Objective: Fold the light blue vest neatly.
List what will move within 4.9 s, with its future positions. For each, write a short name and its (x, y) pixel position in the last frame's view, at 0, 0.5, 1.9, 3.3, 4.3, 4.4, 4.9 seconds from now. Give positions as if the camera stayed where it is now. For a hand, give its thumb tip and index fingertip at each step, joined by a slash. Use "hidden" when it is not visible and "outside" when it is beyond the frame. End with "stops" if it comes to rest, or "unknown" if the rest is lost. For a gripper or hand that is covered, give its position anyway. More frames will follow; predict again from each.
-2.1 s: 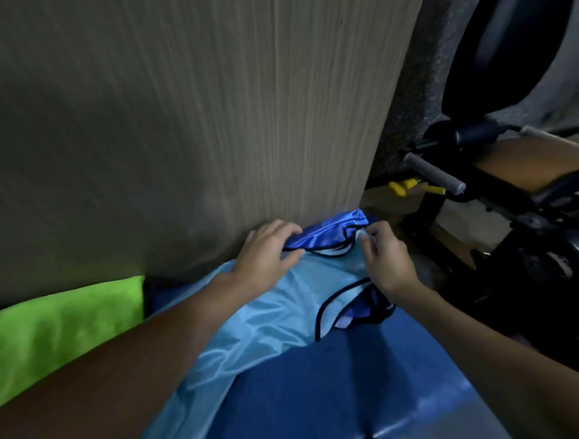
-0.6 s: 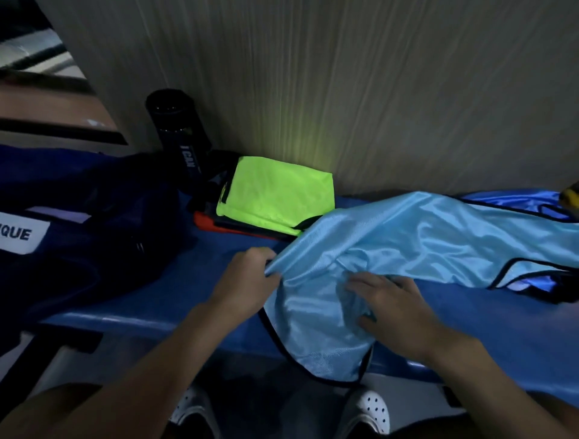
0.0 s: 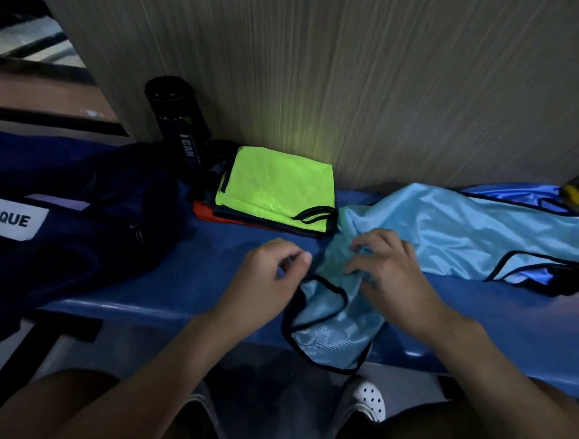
light blue vest with black trim: (412, 231) (410, 239) (413, 243) (419, 251) stops
left hand: (309, 256)/(306, 267) (339, 293)/(329, 275) (311, 238)/(315, 236) (321, 333)/(323, 313) (327, 327)/(320, 319) (321, 311)/(315, 313) (316, 275)/(318, 279)
right hand: (366, 289)/(347, 278) (361, 289)/(362, 275) (416, 292)/(400, 290) (447, 284)/(439, 278) (347, 328)/(359, 330) (357, 327)/(369, 331) (329, 328)/(348, 309)

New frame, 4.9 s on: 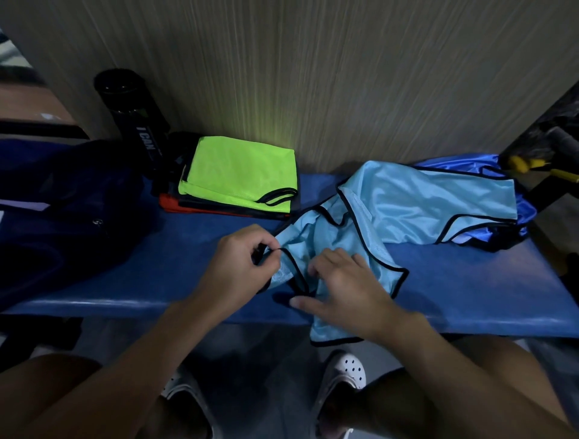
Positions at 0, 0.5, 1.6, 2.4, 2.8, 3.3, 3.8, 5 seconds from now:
light blue vest with black trim: (369, 222) (365, 221) (356, 222) (351, 223) (349, 219) (353, 217) (357, 222) (359, 224)
left hand: (278, 250)/(280, 253) (269, 240)/(274, 229) (269, 215)/(267, 224) (255, 224)/(257, 211) (251, 237)/(246, 221) (294, 266)/(317, 266) (267, 252)/(274, 243) (251, 225)/(261, 210)
right hand: (293, 297)/(312, 279) (296, 279)/(298, 282) (337, 279)/(347, 279) (344, 270)/(357, 273) (323, 260)/(325, 254) (336, 245)/(327, 243) (341, 277)/(338, 283) (329, 269)/(311, 274)

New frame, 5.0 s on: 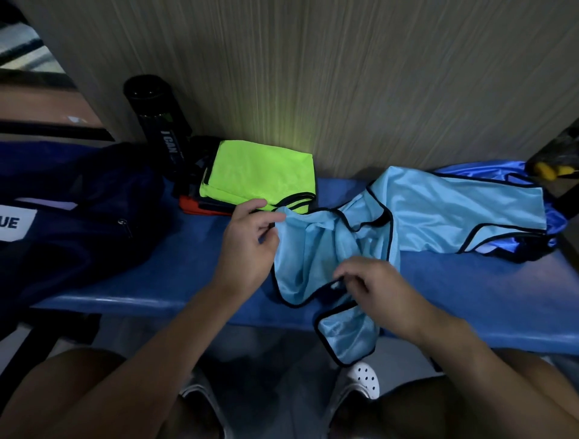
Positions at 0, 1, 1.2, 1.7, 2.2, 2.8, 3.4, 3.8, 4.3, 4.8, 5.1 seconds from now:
light blue vest with black trim: (380, 231) (380, 221) (375, 221) (381, 229) (389, 232) (393, 231) (395, 233) (396, 239) (403, 236) (407, 223) (405, 224)
left hand: (270, 229)/(281, 214) (265, 223)/(274, 220) (276, 242)/(293, 245) (277, 263)/(279, 278) (298, 238)/(285, 234) (283, 212)/(303, 207) (307, 230)/(298, 250) (325, 236)/(327, 239) (341, 243)/(343, 243) (362, 257)/(360, 231) (368, 276)/(363, 237)
right hand: (348, 275)/(329, 280) (377, 233)/(380, 230) (384, 251)/(369, 236) (367, 262)/(361, 264) (411, 250)/(401, 240) (411, 247)/(404, 235) (336, 265)/(331, 220) (408, 283)/(425, 265) (419, 275)/(421, 258) (368, 256)/(374, 240) (363, 250)/(373, 240)

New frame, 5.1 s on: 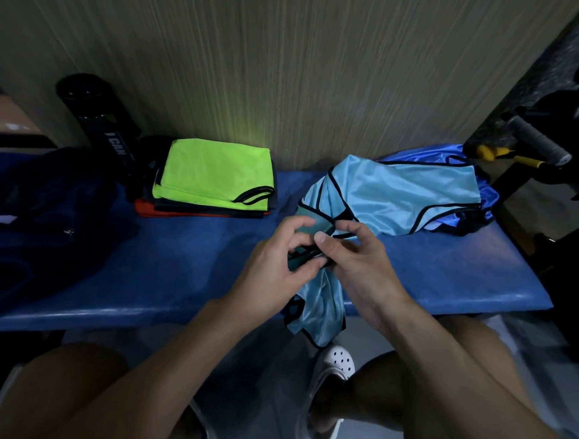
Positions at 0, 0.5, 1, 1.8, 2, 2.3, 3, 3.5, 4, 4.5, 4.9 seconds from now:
light blue vest with black trim: (351, 208) (354, 217) (353, 226) (355, 215) (353, 217) (353, 227) (356, 229) (352, 226) (344, 231) (336, 234) (322, 234)
left hand: (322, 260)/(315, 224) (327, 274)/(325, 232) (324, 328)/(297, 254) (261, 244)/(268, 236) (254, 242)/(262, 229) (253, 260)/(260, 271) (258, 292)/(269, 275) (234, 251)/(249, 244) (246, 258)/(235, 257) (225, 219)/(235, 212) (212, 228)/(223, 190)
right hand: (313, 236)/(326, 226) (322, 243)/(322, 252) (361, 229)/(365, 229) (381, 206)/(385, 206) (383, 217)/(378, 219) (373, 242)/(369, 250) (382, 250)/(380, 258) (382, 242)/(379, 248) (360, 256)/(358, 262) (352, 247)/(346, 249) (336, 238)/(336, 204)

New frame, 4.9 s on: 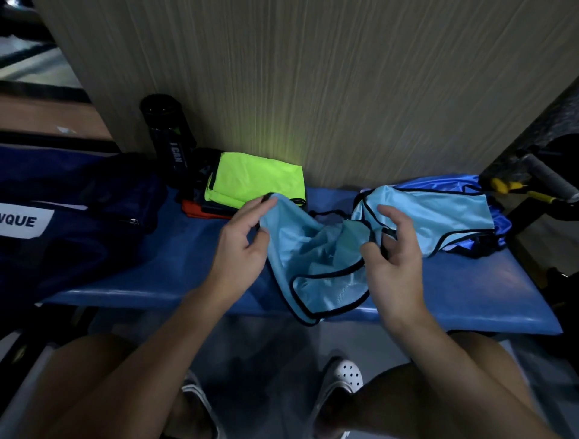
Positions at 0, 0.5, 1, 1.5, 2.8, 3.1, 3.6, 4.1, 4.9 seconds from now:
light blue vest with black trim: (357, 240) (367, 231) (351, 235) (335, 246) (314, 266) (308, 269) (315, 270) stops
left hand: (261, 228)/(274, 197) (306, 251)/(295, 216) (255, 219)/(258, 214) (224, 250)/(223, 235) (226, 267)/(229, 235) (238, 279)/(240, 247) (234, 276)/(234, 247) (256, 264)/(256, 231) (252, 267)/(251, 232)
right hand: (369, 244)/(372, 215) (319, 248)/(300, 214) (299, 246)/(288, 198) (300, 268)/(288, 240) (329, 259)/(328, 238) (320, 314)/(320, 290) (345, 307)/(349, 302) (340, 235)/(336, 239) (340, 227)/(345, 223)

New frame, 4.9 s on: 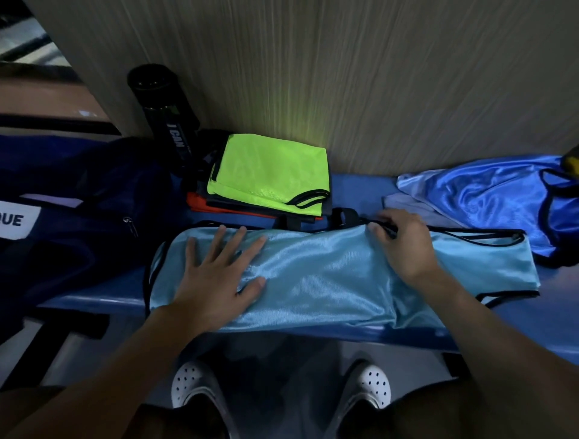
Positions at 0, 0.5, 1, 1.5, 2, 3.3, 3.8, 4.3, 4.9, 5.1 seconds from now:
light blue vest with black trim: (339, 276) (335, 281) (308, 280) (321, 273) (330, 285) (354, 284) (396, 286) (409, 286) (360, 284) (328, 292)
left hand: (262, 275)/(261, 232) (269, 277)/(269, 236) (378, 295)/(378, 268) (372, 305)/(380, 269) (361, 340)/(364, 282) (442, 246)/(437, 239) (523, 249)/(540, 231) (533, 226)/(540, 220) (433, 232)/(434, 233) (382, 251)/(387, 254)
right hand: (371, 225)/(377, 219) (383, 280)/(379, 248) (505, 272)/(548, 257) (524, 257)/(549, 246) (457, 300)/(491, 278) (517, 233)/(533, 225) (515, 279)/(534, 287) (551, 251)/(550, 260) (465, 293)/(456, 276) (442, 307)/(452, 298)

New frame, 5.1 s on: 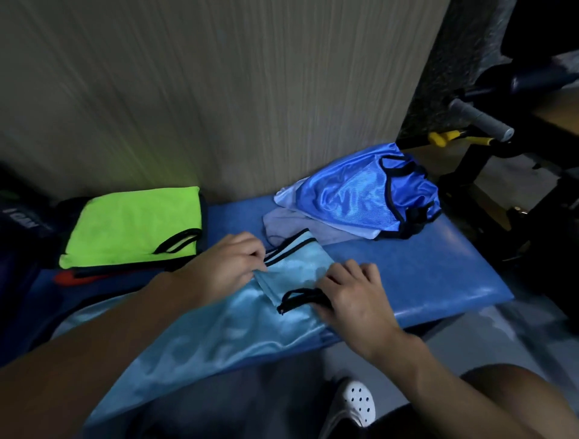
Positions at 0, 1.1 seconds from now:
left hand: (253, 272)/(263, 272) (307, 267)/(316, 238)
right hand: (315, 308)/(323, 295) (321, 299)/(316, 271)

